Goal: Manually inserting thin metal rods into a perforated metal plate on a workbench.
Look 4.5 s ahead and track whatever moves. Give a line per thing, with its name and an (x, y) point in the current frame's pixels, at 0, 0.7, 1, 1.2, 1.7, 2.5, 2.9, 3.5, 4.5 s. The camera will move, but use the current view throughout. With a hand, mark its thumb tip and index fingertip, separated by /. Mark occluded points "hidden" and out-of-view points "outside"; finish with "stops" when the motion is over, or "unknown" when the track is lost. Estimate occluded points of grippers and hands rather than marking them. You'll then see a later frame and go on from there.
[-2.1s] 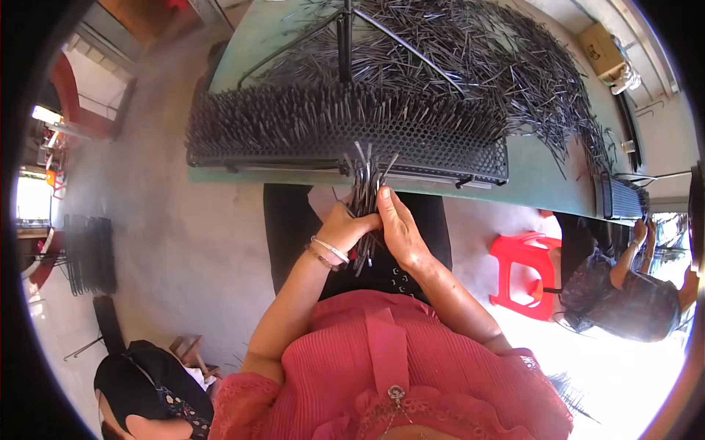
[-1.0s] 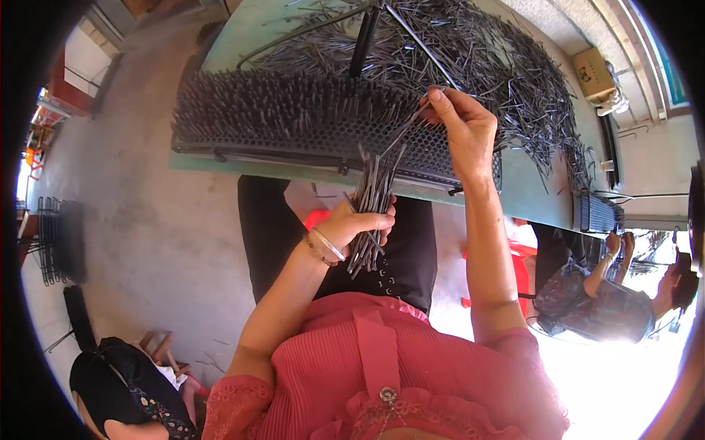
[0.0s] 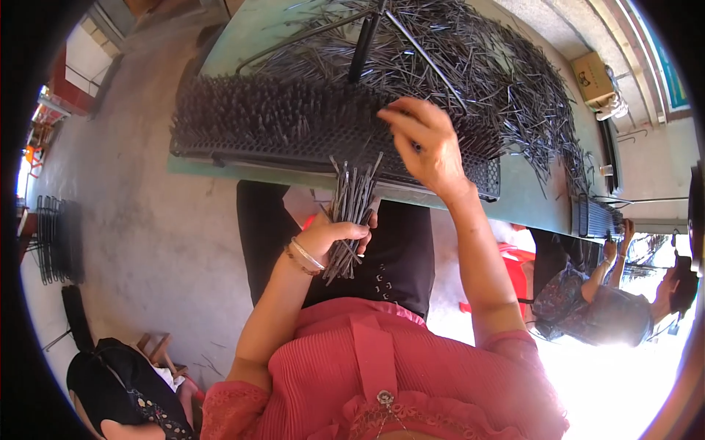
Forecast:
bundle of thin metal rods: (349, 214) (303, 200) (345, 196) (360, 205) (325, 183) (342, 176) (372, 207) (366, 210) (375, 213)
left hand: (363, 227)/(372, 207) (312, 210)/(326, 171) (361, 201)/(367, 168) (377, 208)/(378, 176) (331, 183)/(333, 138) (361, 170)/(357, 137) (390, 210)/(391, 197) (387, 220)/(388, 214) (393, 220)/(399, 202)
right hand: (399, 129)/(387, 112) (387, 179)/(380, 163) (436, 108)/(449, 86) (420, 113)/(429, 92) (412, 126)/(417, 112) (477, 157)/(474, 139) (442, 117)/(446, 97) (418, 139)/(418, 131) (451, 112)/(447, 107)

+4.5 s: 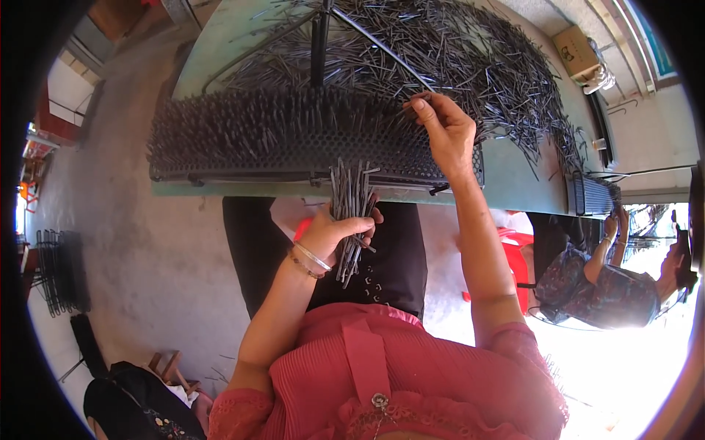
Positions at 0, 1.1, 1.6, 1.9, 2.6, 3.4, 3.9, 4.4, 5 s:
bundle of thin metal rods: (351, 217) (349, 214) (350, 215) (348, 214) (341, 215) (322, 222) (318, 221) stops
left hand: (369, 222)/(375, 202) (364, 227)/(367, 200) (366, 229)/(365, 206) (364, 227)/(365, 202) (358, 232)/(360, 211) (339, 226)/(346, 207) (338, 227)/(343, 200) (331, 212)/(339, 199) (333, 214)/(337, 201)
right hand: (418, 102)/(415, 98) (391, 121)/(388, 106) (393, 120)/(390, 107) (405, 131)/(397, 113) (340, 138)/(335, 126) (309, 114)/(305, 98) (330, 162)/(329, 162) (353, 89)/(352, 85) (348, 102)/(356, 94)

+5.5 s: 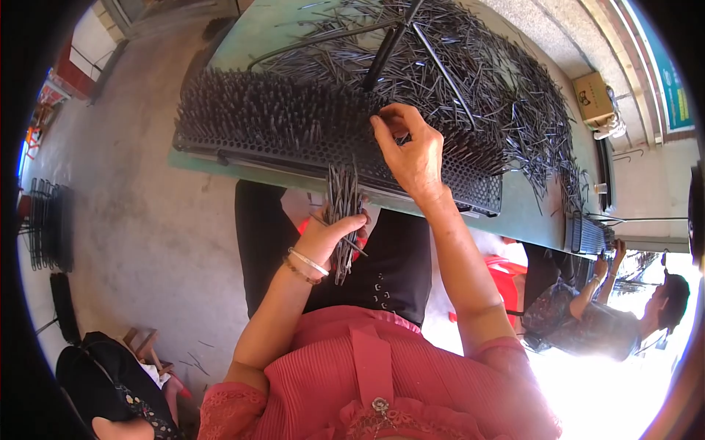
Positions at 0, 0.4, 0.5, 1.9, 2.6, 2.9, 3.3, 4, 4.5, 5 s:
bundle of thin metal rods: (344, 217) (346, 217) (345, 217) (367, 215) (362, 219) (374, 230) (374, 222) (365, 204) (383, 198) (366, 207)
left hand: (362, 218)/(364, 206) (364, 219)/(366, 203) (364, 218)/(365, 203) (389, 219)/(389, 209) (388, 231)/(381, 216) (400, 248)/(397, 215) (393, 224)/(393, 212) (389, 213)/(386, 192) (414, 208)/(388, 160) (393, 208)/(394, 195)
right hand: (379, 121)/(386, 113) (374, 120)/(379, 111) (372, 117)/(379, 110) (400, 113)/(410, 94) (375, 160)/(380, 141) (367, 206)/(367, 195) (419, 114)/(416, 113) (392, 129)/(402, 118) (408, 198)/(386, 180) (411, 200)/(393, 194)

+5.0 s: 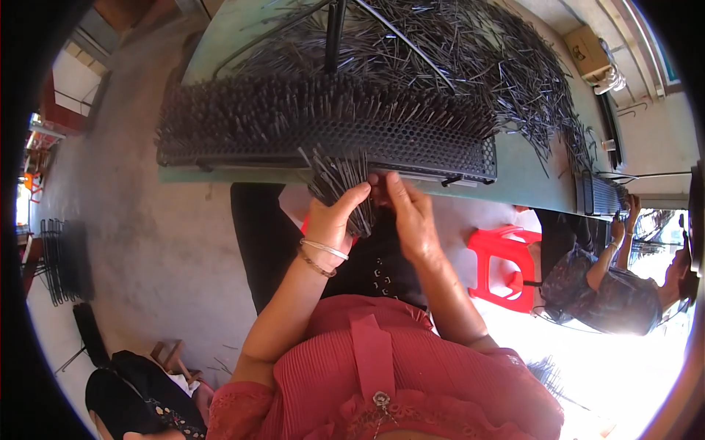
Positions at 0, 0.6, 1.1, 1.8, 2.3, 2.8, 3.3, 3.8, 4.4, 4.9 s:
few thin metal rods: hidden (387, 191) (384, 108) (380, 105) (377, 104) (375, 103) (378, 105) (382, 106) stops
left hand: (370, 188)/(370, 174) (371, 202)/(369, 188) stops
right hand: (389, 176)/(373, 174) (387, 165)/(383, 171) (386, 88)/(388, 83) (374, 98)/(379, 88) (371, 96)/(376, 86) (369, 95)/(371, 84) (373, 99)/(377, 88) stops

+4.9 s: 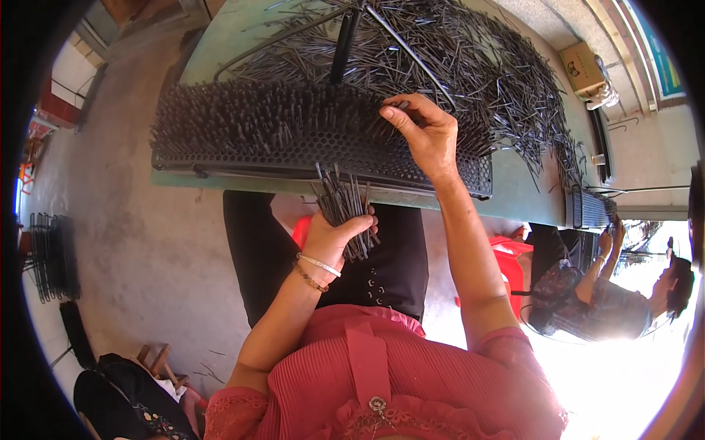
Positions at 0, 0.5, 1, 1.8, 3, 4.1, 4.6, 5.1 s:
bundle of thin metal rods: (346, 212) (348, 212) (349, 211) (358, 207) (357, 210) (352, 210) (344, 206) (324, 203)
right hand: (383, 113)/(386, 105) (376, 126)/(382, 111) (381, 121)/(389, 112) (389, 166)/(385, 165) (402, 126)/(403, 112) (404, 125)/(399, 108) (396, 132)/(393, 116) (363, 153)/(361, 140)

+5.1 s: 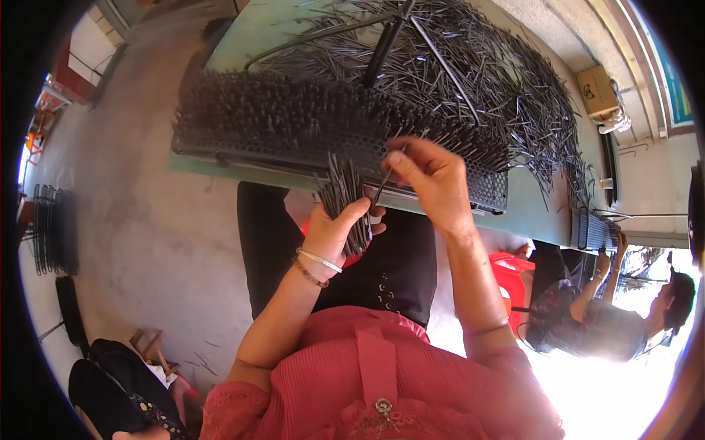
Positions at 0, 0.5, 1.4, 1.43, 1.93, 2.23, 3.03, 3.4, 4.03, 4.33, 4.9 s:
few thin metal rods: hidden hidden hidden hidden hidden hidden (374, 164) (371, 169) (373, 181) (374, 109) (358, 116)
left hand: (367, 201)/(369, 192) (355, 203)/(355, 197) (355, 207)/(360, 193) (356, 207)/(361, 195) (356, 206)/(358, 200) (356, 205)/(360, 198) (358, 198)/(364, 191) (358, 193)/(361, 193) (353, 194)/(357, 194) (350, 197)/(354, 196) (346, 197)/(353, 200)
right hand: (392, 158)/(390, 145) (353, 105)/(362, 83) (342, 108)/(349, 86) (341, 109)/(348, 88) (338, 115)/(344, 103) (348, 173)/(356, 158) (387, 130)/(381, 127) (383, 137)/(376, 133) (385, 148)/(383, 137) (386, 106)/(387, 92) (366, 107)/(362, 93)

